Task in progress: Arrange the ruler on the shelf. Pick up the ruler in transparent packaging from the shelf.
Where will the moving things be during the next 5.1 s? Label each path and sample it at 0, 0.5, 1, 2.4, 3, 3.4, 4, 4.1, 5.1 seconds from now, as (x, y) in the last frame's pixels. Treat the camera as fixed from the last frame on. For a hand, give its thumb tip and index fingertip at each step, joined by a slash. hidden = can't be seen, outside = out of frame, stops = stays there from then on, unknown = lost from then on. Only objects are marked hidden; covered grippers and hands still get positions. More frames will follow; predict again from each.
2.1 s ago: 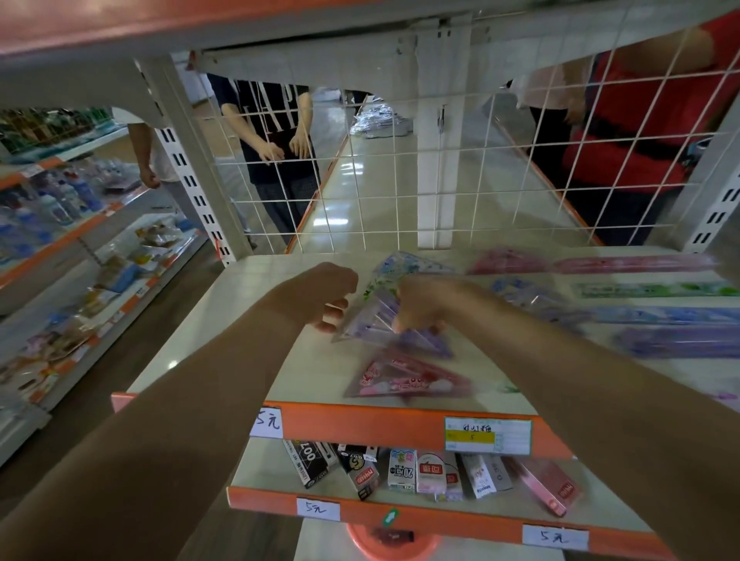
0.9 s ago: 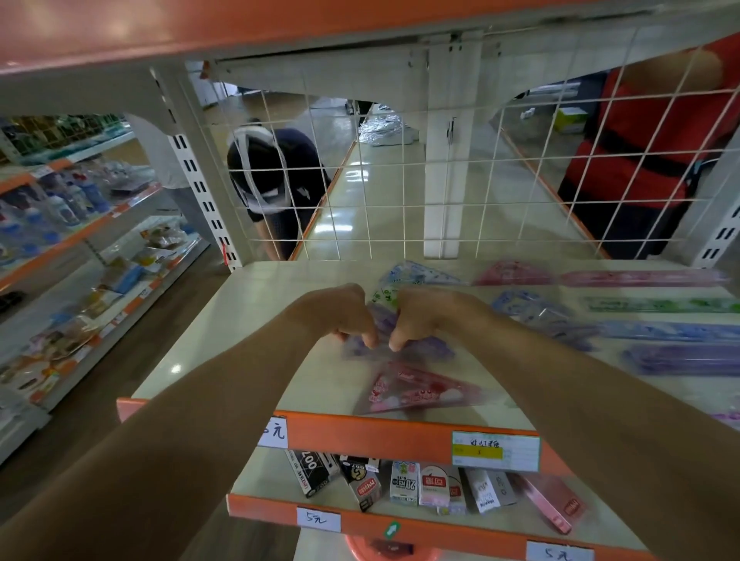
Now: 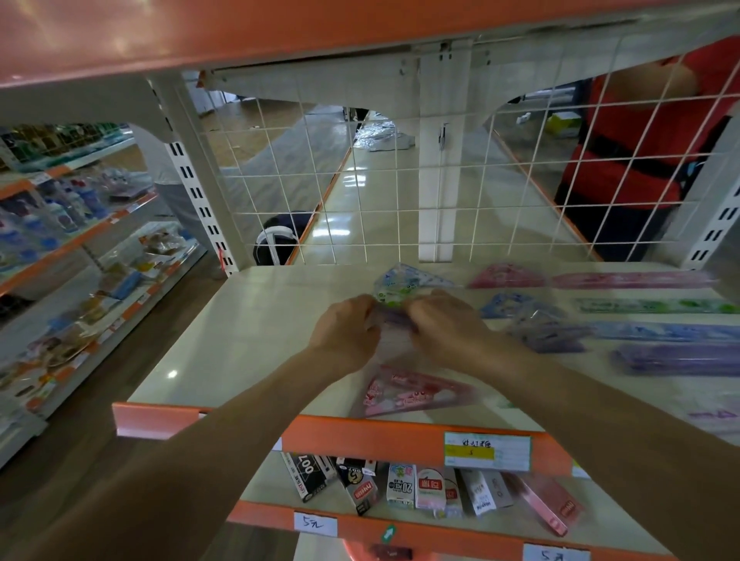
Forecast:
purple triangle ruler in clear packaging: (393, 318) (392, 318) (395, 319) (388, 322) (391, 320) (396, 334) (388, 338) stops
left hand: (369, 317)/(375, 311) (369, 328)/(366, 335) (365, 334)/(372, 320) (353, 326)/(361, 326) (361, 322)/(360, 324) (360, 335)/(347, 342) (358, 343)/(347, 347) (359, 353)/(347, 348) (391, 408)/(362, 390)
right hand: (415, 319)/(403, 313) (414, 323)/(410, 321) (418, 317)/(417, 322) (408, 320)/(412, 321) (413, 315)/(405, 316) (420, 324)/(430, 332) (408, 340)/(416, 335) (409, 341)/(416, 334) (421, 409)/(430, 390)

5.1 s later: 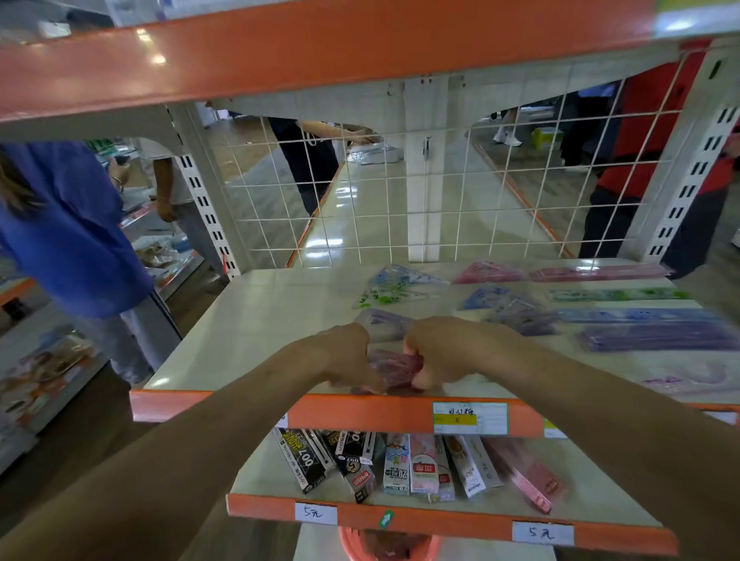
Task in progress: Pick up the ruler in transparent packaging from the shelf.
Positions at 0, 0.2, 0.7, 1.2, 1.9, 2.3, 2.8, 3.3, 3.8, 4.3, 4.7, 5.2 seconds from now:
long pink triangle ruler in packaging: (393, 369) (387, 370) (375, 373) stops
blue triangle ruler in clear packaging: (404, 276) (404, 276) (404, 276) (404, 276) (404, 276) (403, 273) (402, 270) (383, 272) stops
left hand: (386, 386)/(359, 371) (371, 386)/(359, 363) (359, 364)/(336, 347) (354, 337)/(348, 323) (338, 305)/(341, 295) (372, 306)/(357, 297) (350, 292)/(355, 297) (357, 286)/(358, 289) (356, 285)/(353, 290) (368, 308)/(358, 291) (366, 276)/(366, 277) (363, 290)/(359, 291)
right hand: (413, 385)/(420, 370) (403, 382)/(414, 373) (392, 363)/(410, 357) (393, 331)/(405, 326) (419, 280)/(407, 272) (401, 281)/(385, 272) (412, 247)/(405, 256) (399, 284)/(405, 282) (397, 278)/(410, 283) (387, 305)/(394, 286) (402, 285)/(404, 287) (399, 277)/(395, 282)

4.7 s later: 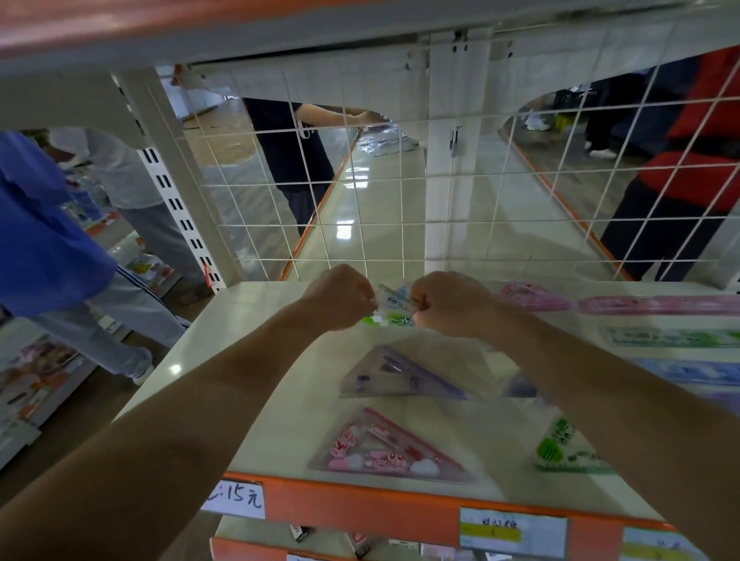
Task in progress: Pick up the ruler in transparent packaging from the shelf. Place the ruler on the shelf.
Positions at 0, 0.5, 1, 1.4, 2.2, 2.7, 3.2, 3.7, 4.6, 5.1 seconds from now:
long green triangle ruler in packaging: (392, 315) (393, 321) (391, 322) (387, 331) (394, 332) stops
blue triangle ruler in clear packaging: (399, 296) (399, 296) (399, 296) (399, 296) (418, 298) (418, 291) (403, 287) (402, 284) (402, 268) (407, 233)
left hand: (372, 301)/(372, 301) (369, 319)/(364, 317) (370, 310)/(374, 312) (368, 324)/(362, 319) (394, 295)/(381, 297) (407, 310)/(389, 286) (383, 287)/(384, 288) (384, 267)/(379, 284) (388, 277)/(385, 278) (382, 251)/(379, 253)
right hand: (418, 315)/(420, 318) (413, 305)/(408, 308) (416, 305)/(406, 311) (412, 331)/(406, 318) (428, 294)/(449, 290) (424, 311)/(435, 283) (427, 280)/(423, 285) (421, 272)/(416, 278) (394, 248)/(394, 257) (421, 212)/(417, 219)

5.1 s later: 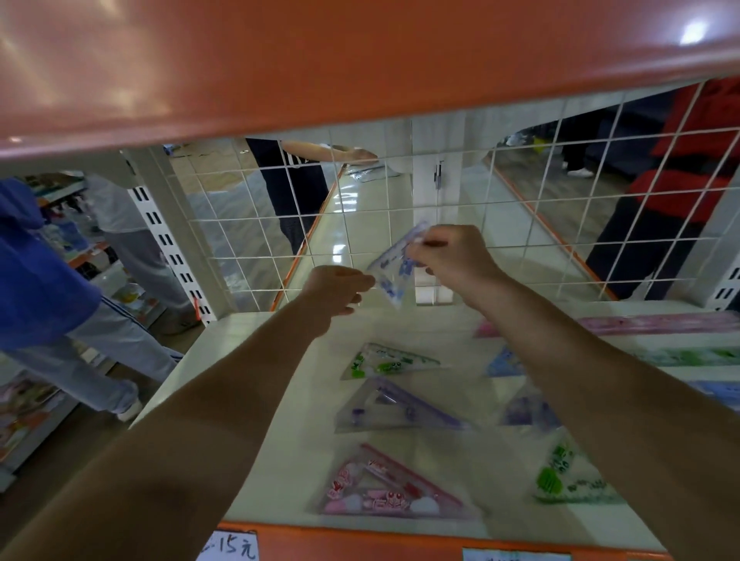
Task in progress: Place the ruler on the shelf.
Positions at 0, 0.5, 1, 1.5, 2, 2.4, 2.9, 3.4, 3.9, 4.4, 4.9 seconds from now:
blue triangle ruler in clear packaging: (397, 265) (385, 290) (379, 315) (382, 325) (394, 325) stops
wide pink triangle ruler in packaging: (487, 329) (487, 329) (487, 329) (487, 329) (487, 329) (487, 329) (487, 329) (512, 319) (513, 319) (507, 313) (508, 310)
left hand: (372, 281)/(370, 283) (360, 301)/(357, 298) (356, 333)/(349, 321) (360, 329)/(354, 314) (372, 310)/(370, 301) (445, 304)/(445, 298) (453, 319)/(446, 311) (506, 314)/(481, 321) (503, 325)/(492, 317) (497, 317)/(486, 314) (501, 336)/(483, 320)
right hand: (410, 243)/(406, 250) (409, 291)/(406, 266) (397, 316)/(401, 314) (400, 330)/(406, 323) (444, 289)/(444, 274) (529, 297)/(525, 296) (519, 314)/(521, 310) (511, 313)/(519, 301) (515, 329)/(523, 309) (520, 311)/(528, 312) (516, 333)/(517, 310)

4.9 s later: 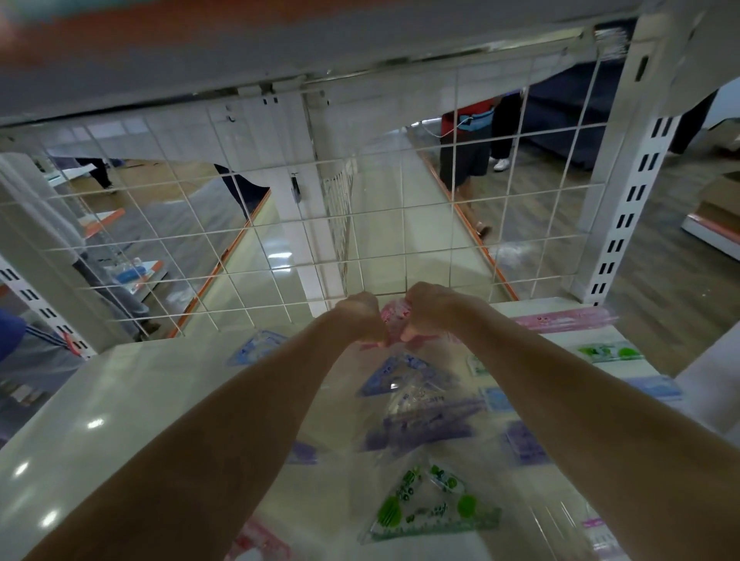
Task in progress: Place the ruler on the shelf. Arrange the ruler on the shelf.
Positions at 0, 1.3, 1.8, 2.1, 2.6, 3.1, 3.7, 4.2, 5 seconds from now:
wide pink triangle ruler in packaging: (395, 320) (390, 321) (392, 325) (395, 316) (396, 298) (392, 307) (389, 313) (394, 327) (398, 345)
left hand: (390, 348)/(377, 332) (378, 312)/(382, 320) (372, 314)/(374, 315) (380, 309)/(385, 312) (385, 287)/(385, 297) (378, 303)/(387, 304) (378, 305)/(376, 315) (371, 335)/(369, 329) (374, 374)/(365, 374)
right hand: (402, 345)/(407, 319) (406, 308)/(397, 315) (400, 299)/(398, 310) (404, 294)/(395, 299) (404, 270)/(399, 261) (401, 299)/(400, 288) (406, 315)/(390, 293) (409, 331)/(400, 312) (415, 363)/(413, 341)

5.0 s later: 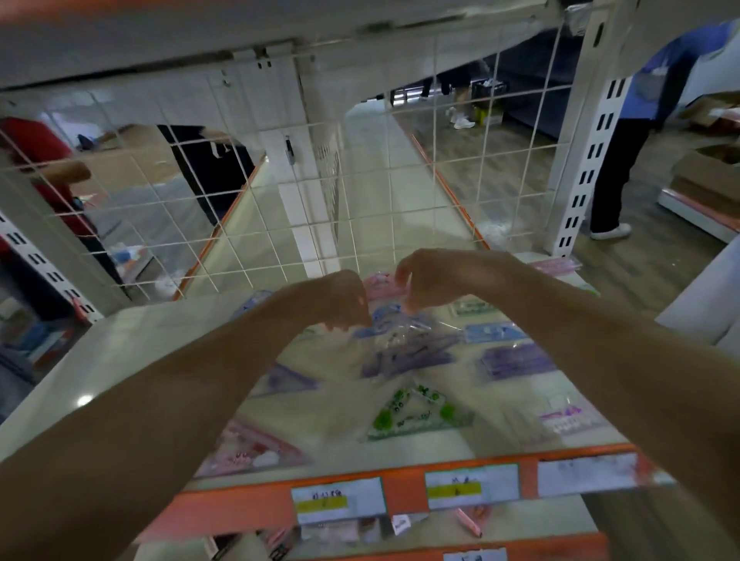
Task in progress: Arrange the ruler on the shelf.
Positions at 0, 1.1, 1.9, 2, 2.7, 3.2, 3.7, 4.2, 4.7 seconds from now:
bunch of packaged purple triangle rulers: (409, 348) (404, 356) (398, 356) (397, 354) (400, 357) (407, 359) (403, 356) (482, 314) (460, 328)
clear brownish triangle ruler in packaging: hidden hidden hidden hidden hidden hidden hidden (415, 355) (401, 373)
wide green triangle ruler in packaging: (416, 411) (416, 411) (416, 411) (416, 411) (416, 411) (416, 411) (416, 411) (416, 411) (406, 425)
left hand: (367, 319)/(359, 320) (395, 372)/(377, 362) (387, 351)/(375, 346) (381, 344)/(376, 341) (376, 337)/(379, 346) (401, 377)/(401, 350) (395, 362)/(393, 337) (405, 377)/(381, 360) (395, 382)/(382, 354)
right hand: (402, 306)/(401, 290) (408, 373)/(416, 344) (410, 358)/(422, 340) (406, 361)/(408, 330) (407, 361)/(409, 328) (392, 374)/(396, 337) (403, 350)/(404, 334) (482, 302)/(496, 316) (465, 313)/(468, 327)

